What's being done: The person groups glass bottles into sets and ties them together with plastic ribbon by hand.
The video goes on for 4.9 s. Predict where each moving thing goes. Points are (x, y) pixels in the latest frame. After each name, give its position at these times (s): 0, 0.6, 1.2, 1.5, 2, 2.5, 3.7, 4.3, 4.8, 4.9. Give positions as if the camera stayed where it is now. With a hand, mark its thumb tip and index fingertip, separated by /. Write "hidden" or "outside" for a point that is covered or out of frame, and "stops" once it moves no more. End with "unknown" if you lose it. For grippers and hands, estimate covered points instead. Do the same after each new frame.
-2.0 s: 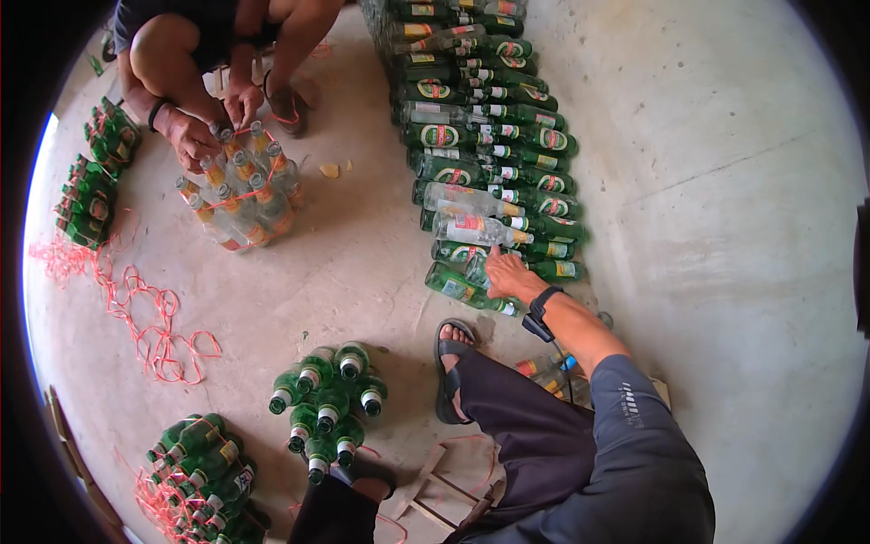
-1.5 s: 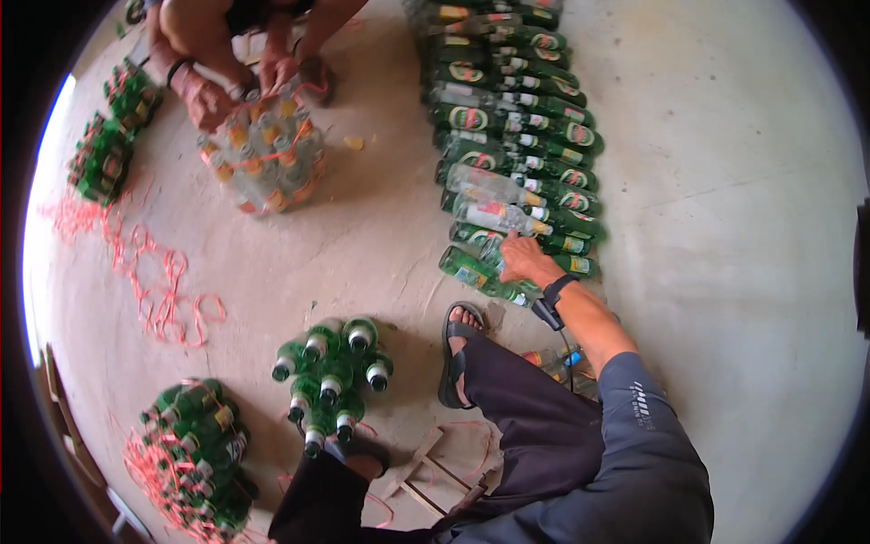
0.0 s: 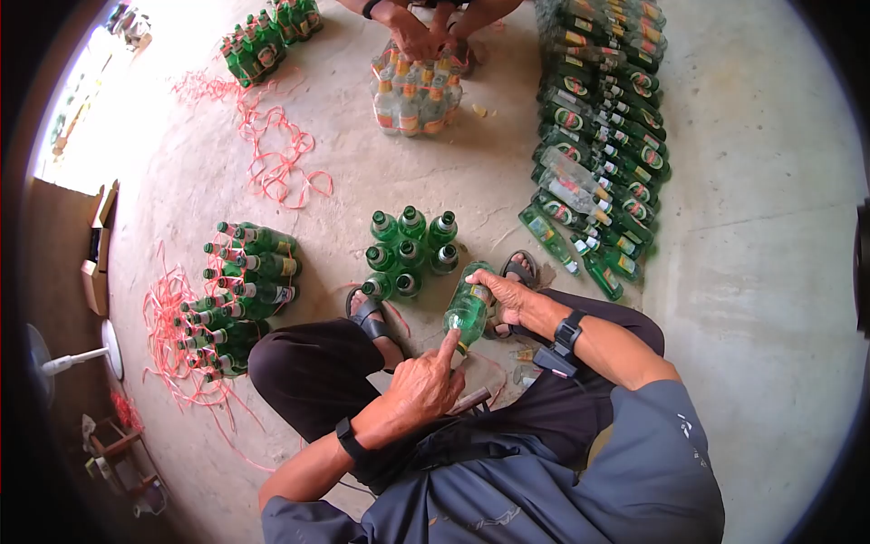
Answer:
green glass beer bottle: (469, 305) (443, 297) (442, 289) stops
green glass beer bottle: (548, 235) (548, 235) (548, 235) (548, 235) (548, 235) (543, 231) (520, 246) (540, 232) stops
left hand: (464, 376)/(452, 332) (450, 319)/(444, 299) (451, 307)/(437, 289) (443, 307)/(420, 282) (432, 304)/(424, 279) (286, 336)/(281, 322) (293, 335)/(288, 325) (290, 337)/(283, 327) (260, 319)/(273, 319) (289, 321)/(298, 323)
right hand: (468, 278)/(465, 290) (446, 285)/(439, 295) (447, 275)/(439, 285) (453, 275)/(435, 282) (492, 251)/(477, 267) (555, 244)/(563, 233) (520, 247)/(533, 249) (553, 233)/(550, 228) (549, 224)/(553, 211) (549, 227)/(554, 210)

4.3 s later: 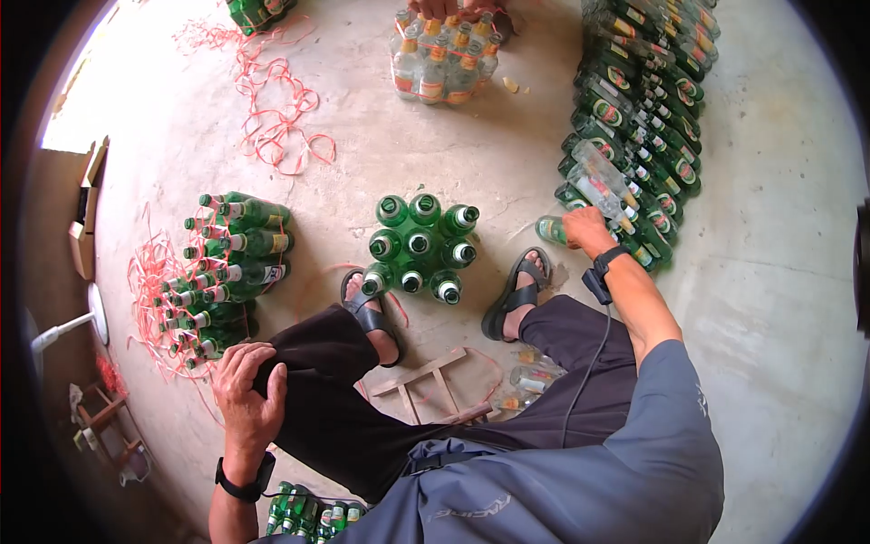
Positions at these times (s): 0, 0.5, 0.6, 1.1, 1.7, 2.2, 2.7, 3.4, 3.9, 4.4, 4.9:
red plastic ribbon: (215, 415) (215, 415) (215, 415) (215, 415) (292, 305) (240, 355) (192, 436) (352, 270) (416, 178) (369, 242) (371, 270)
left hand: (280, 368)/(271, 354) (243, 339)/(259, 337) (277, 320)/(288, 321) (324, 304)/(312, 280) (304, 318)/(293, 305) (245, 349)/(246, 332) (207, 385)/(203, 378) (292, 272)/(296, 270) (355, 220)/(356, 226) (358, 268)/(363, 277) (361, 286)/(369, 292)
right hand: (577, 240)/(575, 233) (576, 231)/(583, 216) (575, 233)/(583, 215) (569, 224)/(580, 207) (586, 218)/(595, 206) (476, 263)/(472, 225) (229, 396)/(241, 389) (480, 204)/(483, 211) (486, 186)/(488, 195) (472, 253)/(473, 255) (453, 300)/(452, 296)

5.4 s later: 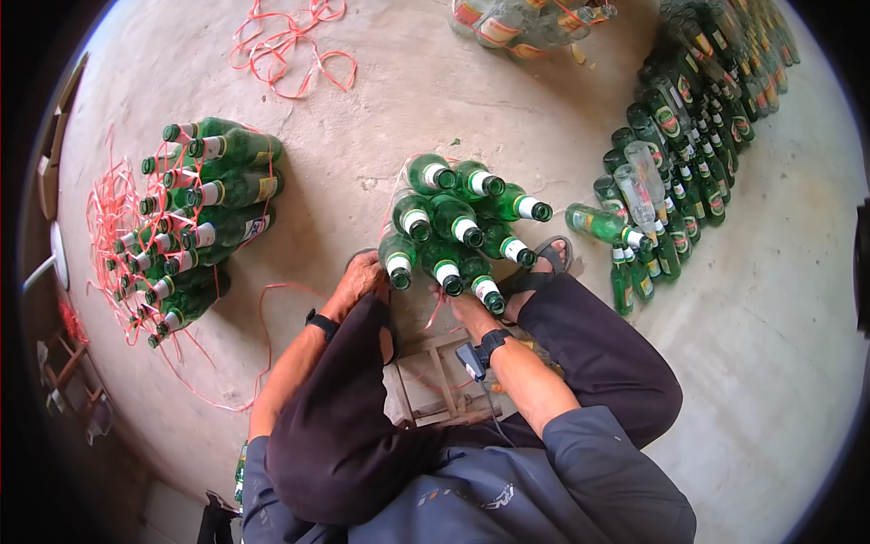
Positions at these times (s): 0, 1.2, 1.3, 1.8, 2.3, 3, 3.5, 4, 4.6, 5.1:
red plastic ribbon: (382, 231) (384, 229) (384, 228) (381, 237) (380, 248) (388, 269) (385, 262) (380, 264) (384, 257) (384, 257)
left hand: (387, 263)/(394, 267) (386, 275)/(387, 273) (388, 267)/(384, 271) (381, 262)/(383, 269) (385, 266)/(384, 269) (381, 271)/(379, 274) (373, 260)/(371, 259) (353, 259)/(349, 255) (377, 261)/(376, 255) (377, 256)/(380, 259)
right hand: (442, 284)/(436, 283) (427, 278)/(421, 281) (424, 278)/(417, 285) (405, 276)/(402, 280) (402, 268)/(400, 273) (399, 274)/(399, 274) (406, 272)/(402, 274) (393, 264)/(388, 267) stops

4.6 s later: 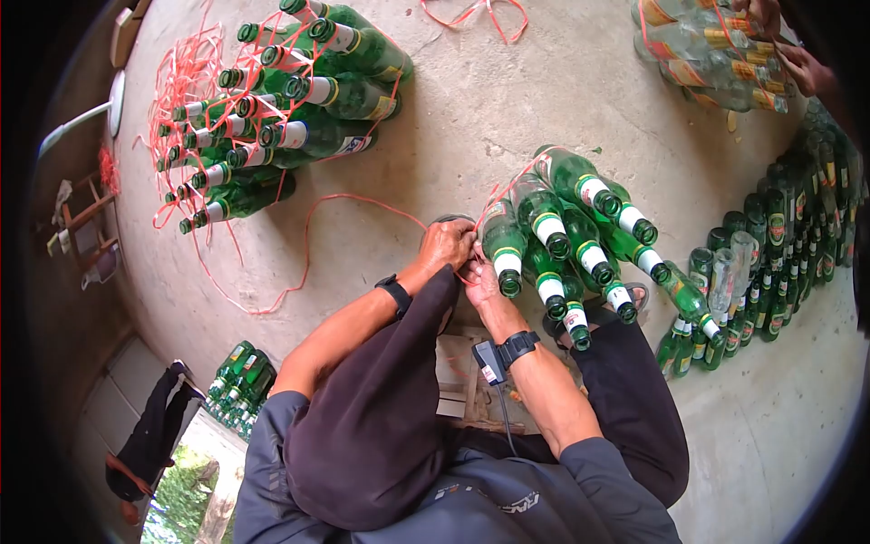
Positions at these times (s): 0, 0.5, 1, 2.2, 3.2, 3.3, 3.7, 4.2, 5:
left hand: (471, 234)/(472, 227) (473, 229)/(474, 233) (475, 240)/(475, 238) (465, 228)/(464, 231) (466, 219)/(465, 216) (472, 218)/(472, 216) (473, 232)/(474, 238) (480, 232)/(477, 241) (461, 204)/(457, 224)
right hand: (477, 241)/(476, 243) (477, 241)/(475, 244) (481, 244)/(479, 246) (478, 239)/(474, 241) (499, 254)/(488, 251) (494, 255)/(484, 252) (483, 255)/(479, 252) (495, 255)/(482, 249) (495, 260)/(481, 253)

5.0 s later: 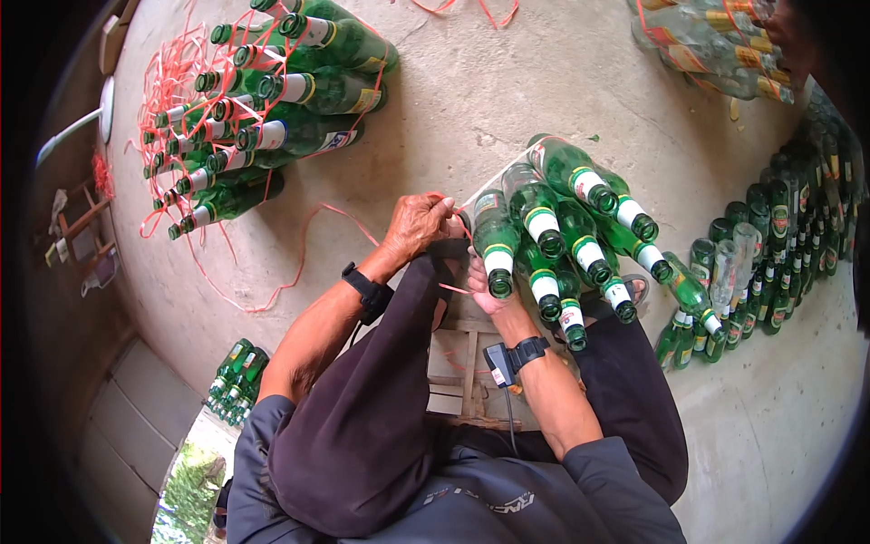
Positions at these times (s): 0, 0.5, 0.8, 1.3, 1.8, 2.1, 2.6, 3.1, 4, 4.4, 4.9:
red plastic ribbon: (459, 215) (462, 205) (465, 202) (462, 209) (471, 204) (473, 203) (479, 194) (481, 189) (478, 201) stops
left hand: (450, 197)/(447, 217) (454, 191)/(451, 208) (452, 176)/(455, 196) (460, 168)/(455, 174) (476, 160)/(467, 172) (481, 158)/(472, 172) (484, 152)/(475, 167) (487, 151)/(479, 162) (460, 206)/(475, 199) (465, 213)/(457, 213) (472, 212)/(462, 215)
right hand: (488, 254)/(474, 246) (504, 274)/(505, 271) (503, 268)/(501, 259) (495, 265)/(498, 265) (501, 263)/(503, 263) (502, 263)/(505, 263) (495, 267)/(495, 268) (495, 265)/(504, 274) (506, 258)/(504, 259) (507, 263)/(507, 258) (496, 266)/(501, 270)

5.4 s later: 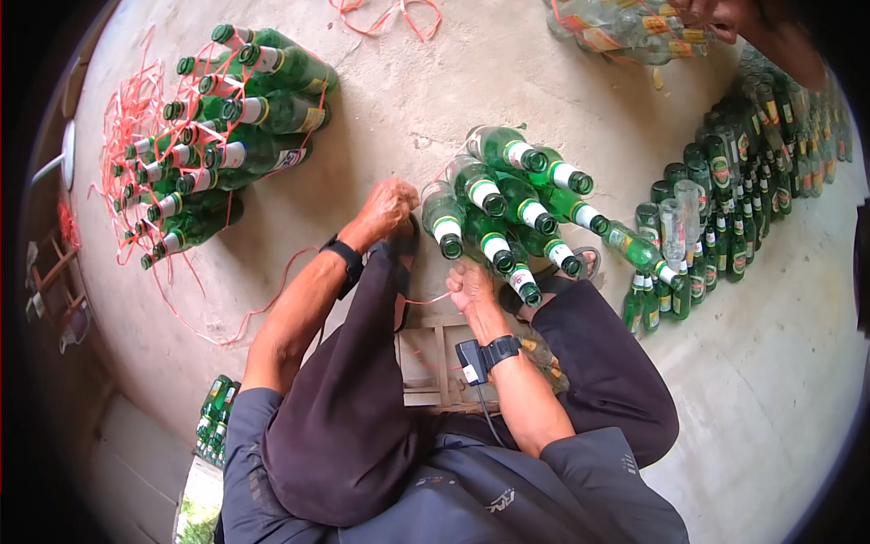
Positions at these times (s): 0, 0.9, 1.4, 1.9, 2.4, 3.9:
red plastic ribbon: (419, 207) (419, 231) (417, 225) (417, 224) (417, 225) (421, 217)
left hand: (414, 206)/(408, 207) (415, 208)/(414, 213) (421, 210)/(418, 217) stops
right hand: (454, 254)/(464, 260) (411, 253)/(408, 260) (400, 247)/(409, 252) (413, 233)/(412, 235) (423, 249)/(424, 244) (432, 237)/(430, 229)

